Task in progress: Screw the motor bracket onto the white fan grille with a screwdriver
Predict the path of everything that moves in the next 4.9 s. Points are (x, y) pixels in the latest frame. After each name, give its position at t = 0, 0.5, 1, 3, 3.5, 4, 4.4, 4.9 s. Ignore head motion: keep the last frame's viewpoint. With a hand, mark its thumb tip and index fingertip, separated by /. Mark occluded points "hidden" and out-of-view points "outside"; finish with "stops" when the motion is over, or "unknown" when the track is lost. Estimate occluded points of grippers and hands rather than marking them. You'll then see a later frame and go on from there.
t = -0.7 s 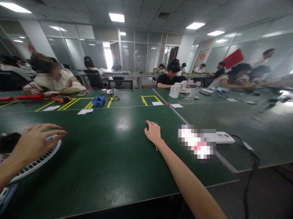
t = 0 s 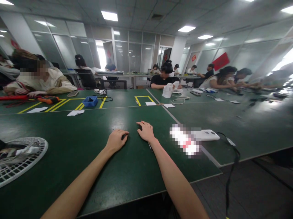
white fan grille with motor: (14, 158) (14, 158) (14, 158) (27, 152) (94, 132) (116, 129) (116, 128) (118, 129)
left hand: (126, 136)/(128, 134) (127, 137)/(130, 135) (127, 137)/(129, 137) (45, 133)/(7, 132) (101, 125)/(80, 113) (116, 122)/(103, 108) (111, 132)/(101, 120) (112, 132)/(100, 119)
right hand: (139, 129)/(137, 123) (140, 129)/(137, 124) (139, 128)/(136, 126) (118, 141)/(123, 131) (121, 141)/(118, 141) (115, 150)/(113, 150) (115, 149)/(114, 149) (117, 146)/(114, 146)

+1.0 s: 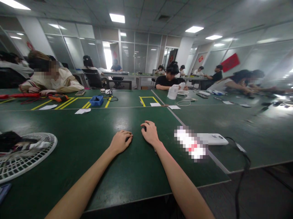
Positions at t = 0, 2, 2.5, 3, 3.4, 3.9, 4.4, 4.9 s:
white fan grille with motor: (21, 154) (38, 147) (99, 131) (121, 128) (121, 128) stops
left hand: (132, 137)/(133, 138) (55, 129)/(21, 127) (107, 124)/(87, 112) (121, 121)/(109, 108) (116, 131)/(106, 119) (117, 132)/(106, 118) (117, 136)/(119, 126) (124, 138)/(126, 135)
right hand: (144, 129)/(140, 126) (123, 141)/(127, 131) (125, 140)/(123, 140) (119, 149)/(118, 149) (119, 148)/(118, 149) (121, 146)/(118, 145) (124, 140)/(119, 137) (126, 137)/(124, 125)

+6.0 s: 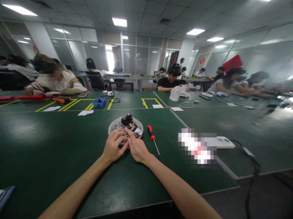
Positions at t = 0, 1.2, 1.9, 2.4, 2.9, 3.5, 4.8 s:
orange and black screwdriver: (152, 137) (151, 131) (152, 132) (145, 136) (144, 130) stops
left hand: (126, 140)/(127, 140) (125, 139)/(124, 143) (124, 138)/(124, 139) (124, 138)/(124, 138) (123, 136)/(123, 135) (118, 133)/(119, 132) (118, 134)/(120, 132)
right hand: (128, 139)/(125, 129) (150, 131)/(154, 122) (151, 130)/(155, 122) (148, 126)/(151, 119) (154, 125)/(154, 122) (154, 124)/(154, 124) (156, 125)/(155, 126)

